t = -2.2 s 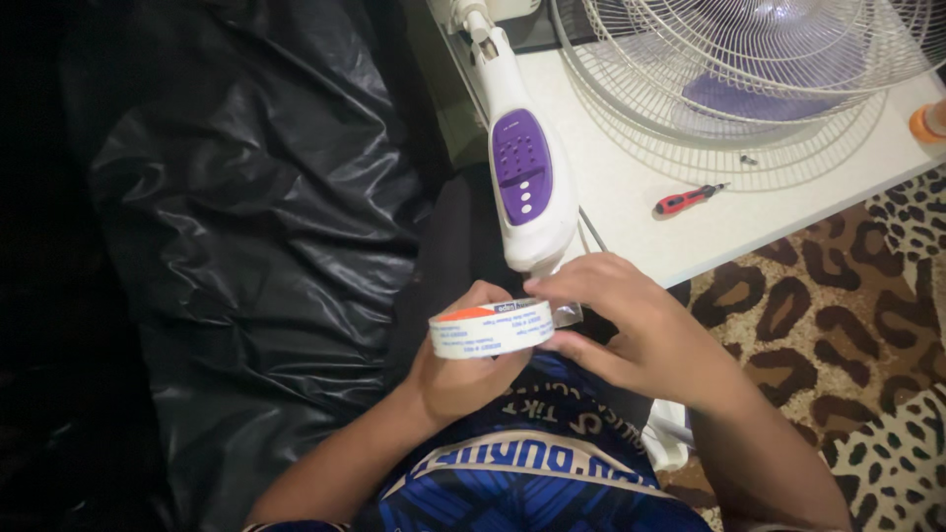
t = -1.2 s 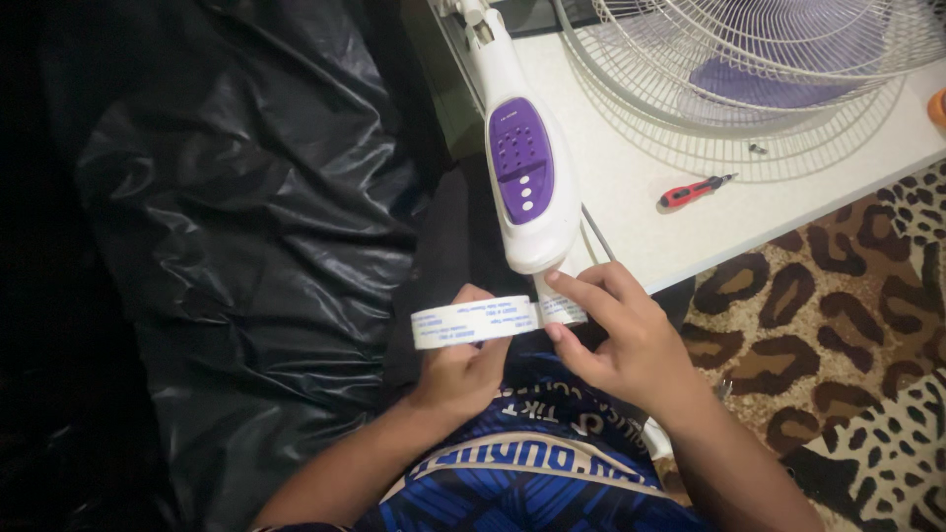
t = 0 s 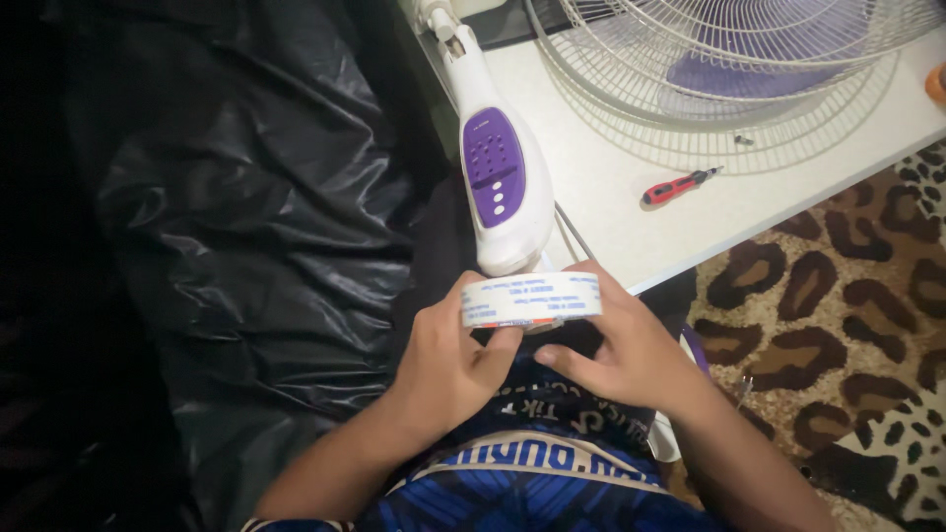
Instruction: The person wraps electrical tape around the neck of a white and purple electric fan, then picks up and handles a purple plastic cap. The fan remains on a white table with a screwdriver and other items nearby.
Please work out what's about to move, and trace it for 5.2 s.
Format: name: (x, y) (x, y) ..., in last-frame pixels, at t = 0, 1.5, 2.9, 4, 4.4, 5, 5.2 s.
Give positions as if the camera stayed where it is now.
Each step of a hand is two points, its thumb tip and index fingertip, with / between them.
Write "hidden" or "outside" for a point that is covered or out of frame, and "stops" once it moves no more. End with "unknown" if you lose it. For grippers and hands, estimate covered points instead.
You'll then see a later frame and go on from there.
white printed tape roll with orange core: (531, 300) (597, 301) hidden hidden hidden (628, 348) (629, 351)
left hand: (513, 325)/(501, 306) (556, 328)/(534, 320) (592, 347)/(559, 322) (575, 355)/(577, 321) (554, 355)/(572, 325) (547, 351)/(561, 334) (544, 353)/(559, 334)
right hand: (544, 356)/(539, 305) (575, 336)/(560, 277) (595, 301)/(621, 304) (576, 317)/(588, 316) (585, 327)/(601, 328) (577, 335)/(587, 347) (574, 338)/(583, 351)

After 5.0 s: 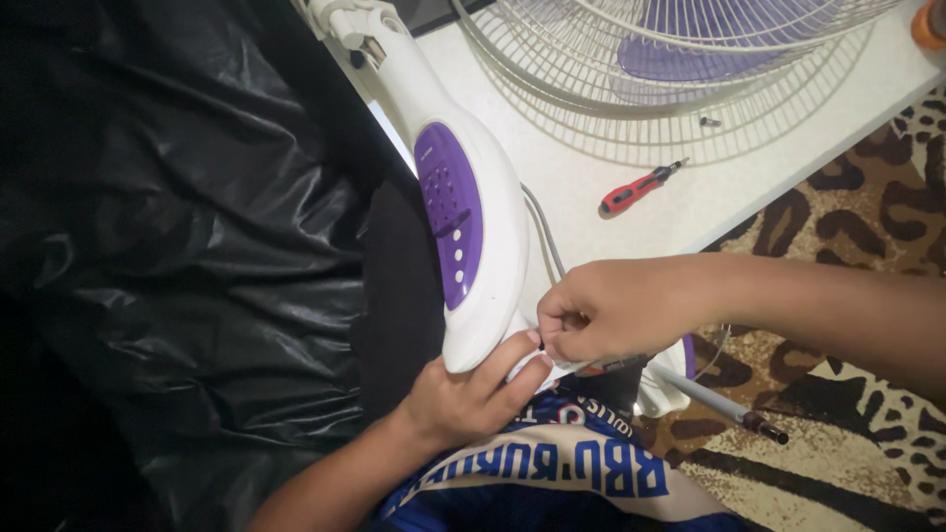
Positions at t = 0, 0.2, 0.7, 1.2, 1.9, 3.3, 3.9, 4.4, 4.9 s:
white printed tape roll with orange core: (612, 364) (613, 366) (602, 362) (619, 376) (641, 396) (618, 302) (627, 312) (650, 294) (651, 302)
white and purple fan body: (460, 174) (460, 174) (461, 168) (454, 170) (459, 180) (465, 150) (482, 150) (497, 145) (489, 150)
left hand: (527, 370)/(540, 356) (524, 372)/(539, 356) (541, 453)/(495, 407) (528, 357)/(542, 345) (525, 367)/(523, 353) (523, 358)/(525, 321) (517, 329)/(551, 330) (577, 322)/(588, 330) (515, 349)/(526, 382)
right hand: (558, 355)/(569, 363) (555, 357)/(565, 367) (549, 353)/(559, 362) (546, 356)/(550, 361) (568, 381)/(581, 389) (642, 325)/(642, 311) (654, 337)/(660, 323) (685, 304)/(688, 296) (687, 311)/(687, 299)

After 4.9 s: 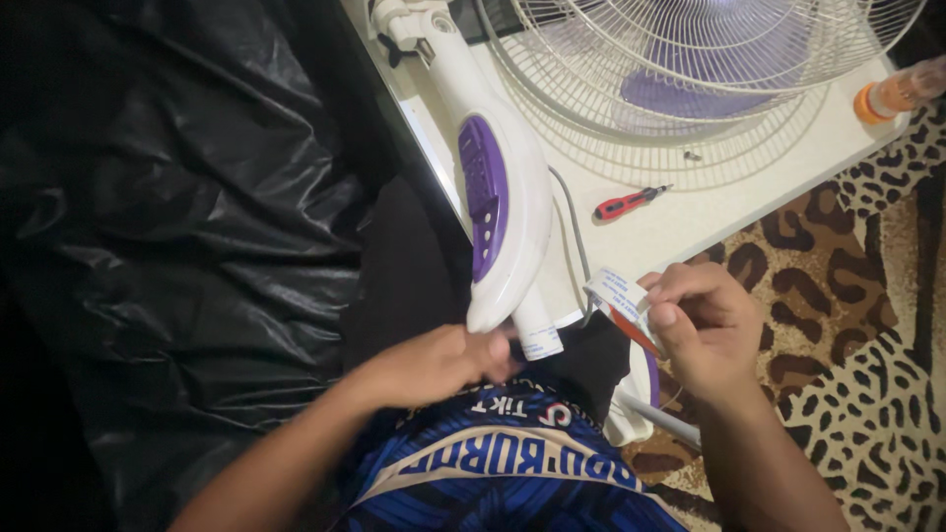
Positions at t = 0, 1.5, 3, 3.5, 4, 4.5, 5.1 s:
white printed tape roll with orange core: (624, 310) (561, 286) outside stops
purple plastic cap: hidden hidden outside outside outside outside (506, 160)
left hand: (504, 339)/(507, 378) (578, 360)/(579, 325) outside outside outside outside (485, 144)/(489, 126)
right hand: (661, 307)/(661, 297) (606, 294)/(617, 249) (482, 250)/(480, 214) (472, 226)/(475, 201) (480, 232)/(480, 185) (527, 236)/(528, 192) (490, 215)/(526, 142)

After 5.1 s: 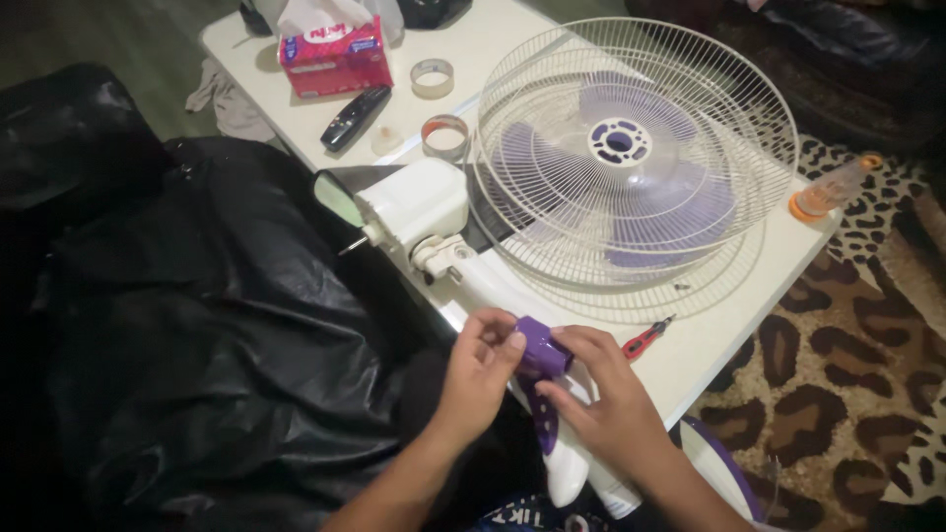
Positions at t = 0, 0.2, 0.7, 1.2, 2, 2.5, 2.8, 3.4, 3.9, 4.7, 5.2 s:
white and purple fan body: (510, 310) (510, 310) (496, 323) (512, 329) (526, 344) (519, 343) stops
purple plastic cap: (541, 347) (552, 361) (638, 356) (639, 378) (660, 407) stops
left hand: (521, 337)/(519, 322) (518, 358)/(519, 337) (521, 436)/(505, 397) (547, 456)/(554, 414) (579, 438)/(614, 424) (620, 488)/(644, 426) (633, 480)/(646, 439) (638, 489)/(650, 451) (637, 489)/(648, 452) (642, 487)/(661, 466) (643, 485)/(648, 445)
right hand: (540, 393)/(555, 333) (554, 395)/(573, 349) (639, 380)/(664, 347) (646, 396)/(644, 349) (626, 504)/(661, 487) (633, 494)/(673, 472) (635, 501)/(668, 471) (642, 501)/(670, 476) (641, 522)/(669, 472) (646, 508)/(674, 474) (641, 524)/(678, 472)

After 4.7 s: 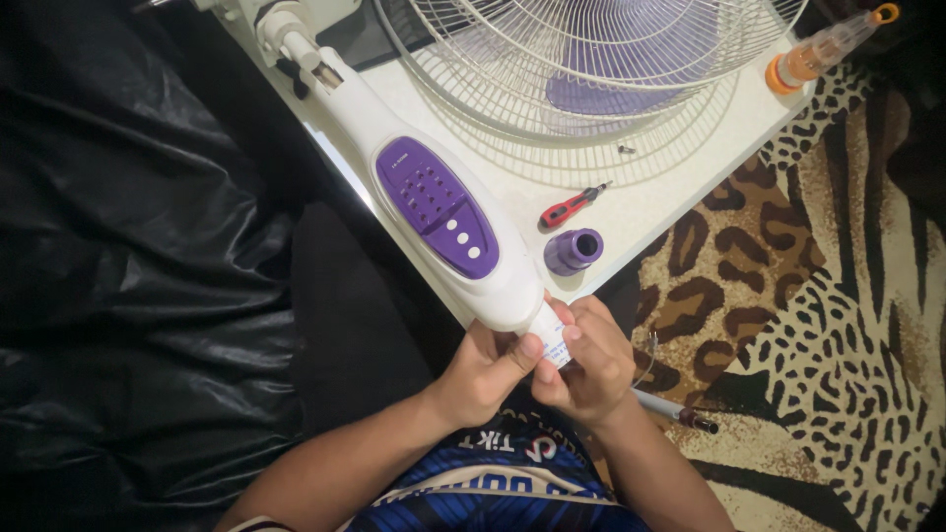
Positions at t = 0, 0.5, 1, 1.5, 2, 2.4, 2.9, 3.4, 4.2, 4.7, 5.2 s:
left hand: (540, 337)/(562, 318) (541, 336)/(553, 296) (533, 339)/(555, 284) (530, 337)/(546, 293) (537, 340)/(552, 298) (540, 360)/(553, 300) (551, 355)/(557, 310) (549, 348)/(543, 315) (557, 333)/(549, 309) (517, 339)/(525, 293) (420, 301)/(478, 289)
right hand: (540, 358)/(578, 324) (531, 373)/(580, 324) (530, 354)/(577, 326) (531, 349)/(569, 327) (531, 351)/(562, 320) (529, 357)/(557, 309) (529, 380)/(578, 329) (517, 389)/(570, 346) (530, 355)/(564, 332) (548, 386)/(589, 337) (584, 365)/(597, 336)

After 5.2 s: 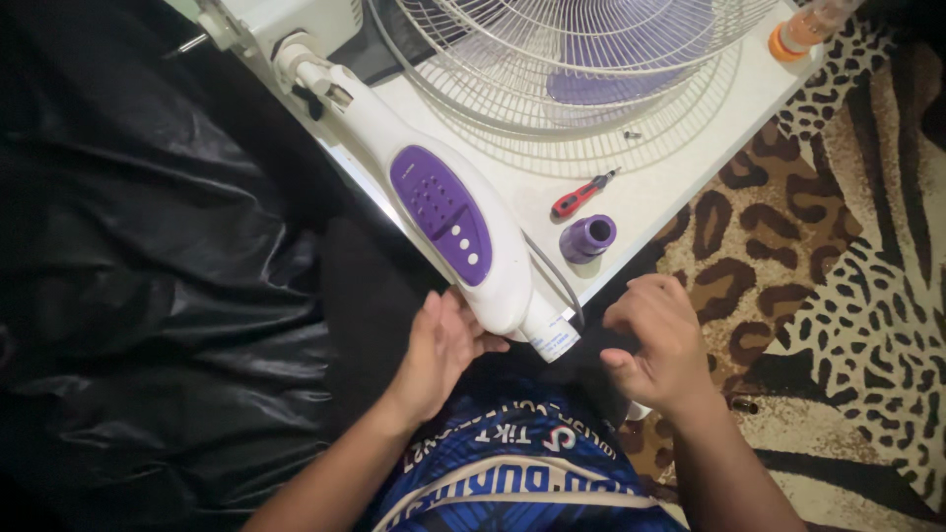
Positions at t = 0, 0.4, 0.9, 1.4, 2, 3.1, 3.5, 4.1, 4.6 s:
left hand: (436, 299)/(494, 283) (443, 297)/(462, 279) (416, 270)/(417, 263) (373, 294)/(398, 304) (519, 411)/(525, 340) (504, 381)/(518, 351) (531, 378)/(546, 329) (518, 350)/(537, 322) (508, 344)/(537, 315)
right hand: (598, 351)/(614, 321) (623, 336)/(612, 332) (614, 290)/(642, 261) (627, 287)/(637, 273) (577, 349)/(572, 319) (577, 334)/(578, 319) (558, 353)/(555, 319) (525, 354)/(553, 331) (529, 351)/(557, 319)

